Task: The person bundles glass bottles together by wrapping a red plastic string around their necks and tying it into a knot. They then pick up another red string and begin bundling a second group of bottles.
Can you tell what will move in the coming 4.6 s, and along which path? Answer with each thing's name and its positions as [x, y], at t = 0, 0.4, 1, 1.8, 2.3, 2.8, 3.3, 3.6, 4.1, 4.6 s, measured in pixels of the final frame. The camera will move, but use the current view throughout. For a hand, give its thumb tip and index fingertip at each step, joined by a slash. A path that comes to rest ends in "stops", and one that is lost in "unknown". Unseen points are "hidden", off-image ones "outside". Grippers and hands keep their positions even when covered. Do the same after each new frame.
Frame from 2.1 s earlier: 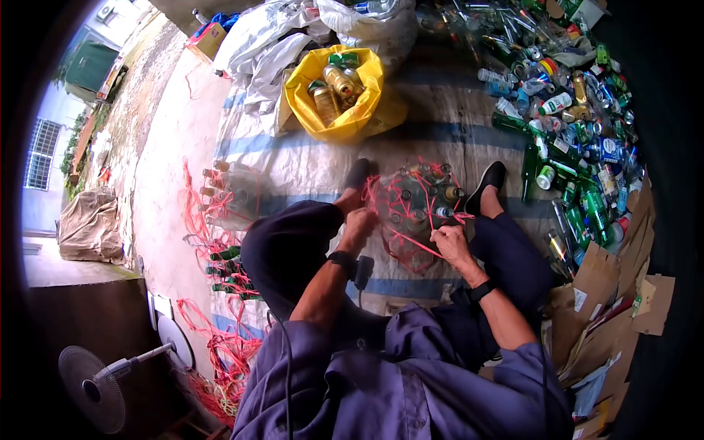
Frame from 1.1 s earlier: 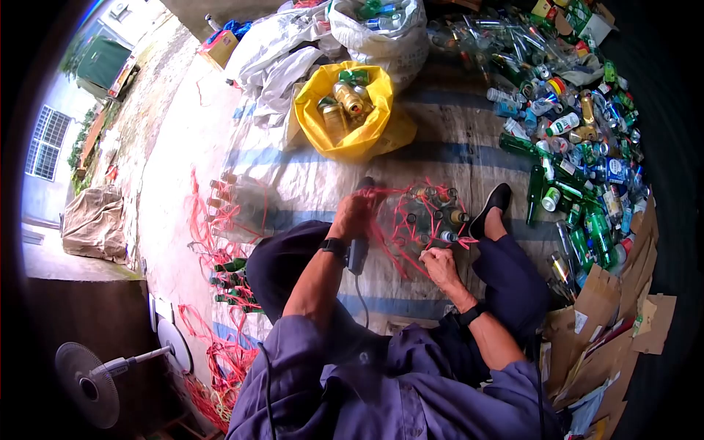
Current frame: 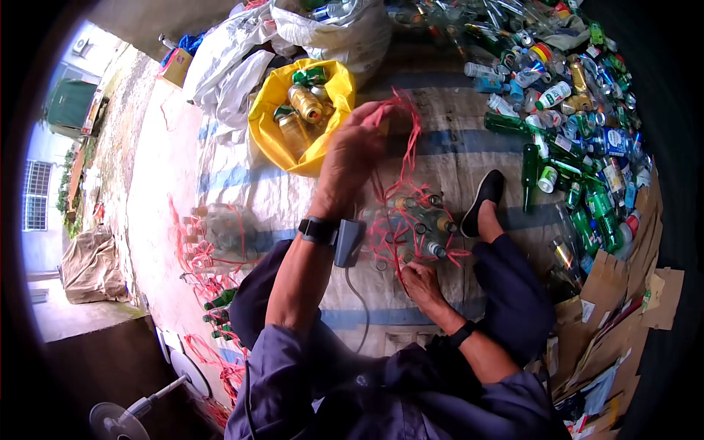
red plastic string: [392, 220] [364, 263] [413, 314] [411, 312] [404, 302] [415, 300] [416, 307] [416, 309] [418, 312] [428, 316]
left hand: [374, 124]/[378, 100] [287, 189]/[279, 165] [375, 331]/[377, 321] [392, 296]/[393, 285] [305, 412]/[314, 406] [418, 277]/[432, 245] [412, 260]/[428, 228] [414, 258]/[429, 227] unknown
right hand: [403, 264]/[401, 270] [401, 271]/[400, 277] [412, 277]/[415, 277] [424, 268]/[429, 267] [419, 266]/[422, 268] [431, 261]/[435, 263] [428, 267]/[433, 263] [430, 269]/[434, 270] [431, 272]/[434, 276] [443, 258]/[449, 262]

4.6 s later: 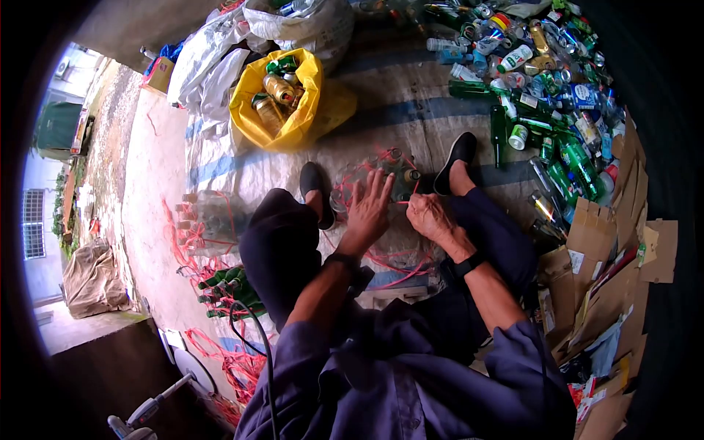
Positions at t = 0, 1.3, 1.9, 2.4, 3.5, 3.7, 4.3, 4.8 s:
red plastic string: [400, 258] [398, 243] [397, 242] [403, 231] [403, 228] [404, 227] [402, 236] [406, 241]
left hand: [381, 204]/[391, 172] [400, 197]/[409, 182] [399, 189]/[406, 173] [390, 185]/[395, 175] [381, 168]/[384, 166] [383, 165]/[387, 165] [390, 191]/[389, 167] [385, 205]/[377, 178]
right hand: [407, 200]/[414, 204] [403, 188]/[410, 193] [407, 182]/[410, 192] [409, 183]/[412, 189] [419, 187]/[421, 186] [418, 189]/[420, 188] [422, 191]/[424, 199] [416, 203]/[421, 202]

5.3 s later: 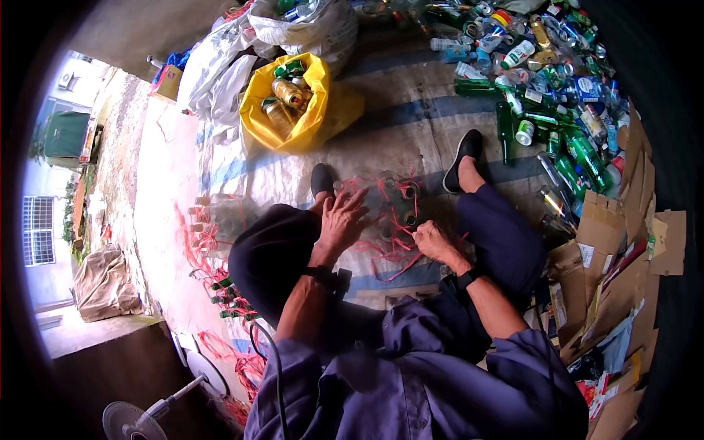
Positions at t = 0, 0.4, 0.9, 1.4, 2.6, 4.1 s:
red plastic string: [403, 246] [402, 251] [408, 249] [409, 246] [409, 237] [422, 233]
left hand: [370, 221]/[367, 209] [393, 232]/[383, 197] [408, 229]/[388, 193] [405, 220]/[389, 194] [400, 220]/[386, 196] [412, 214]/[414, 195]
right hand: [412, 232]/[419, 233] [415, 228]/[421, 231] [414, 229]/[420, 232] [420, 229]/[427, 233] [420, 217]/[423, 217] [419, 199]/[422, 201]

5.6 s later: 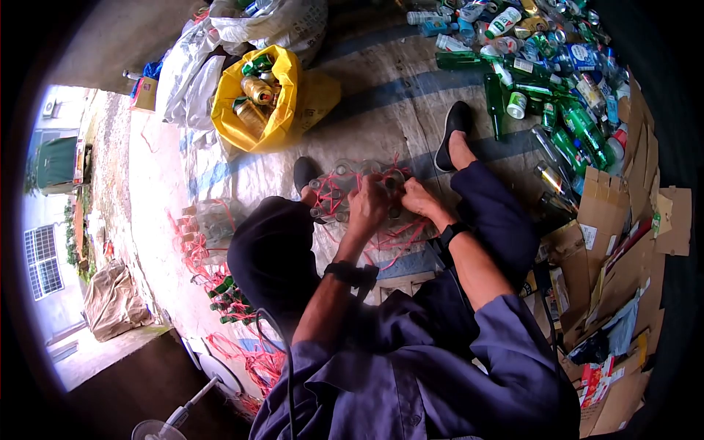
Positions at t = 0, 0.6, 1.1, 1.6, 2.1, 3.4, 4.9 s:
left hand: [394, 190]/[381, 177] [397, 192]/[388, 184] [396, 191]/[387, 184] [388, 198]/[388, 177] [385, 194]/[378, 182] [381, 195]/[377, 187] [388, 198]/[378, 200]
right hand: [400, 194]/[402, 187] [398, 193]/[404, 188] [393, 190]/[396, 187] [394, 191]/[398, 185] [402, 192]/[405, 189] [402, 180]/[409, 186] [402, 188]/[411, 185]

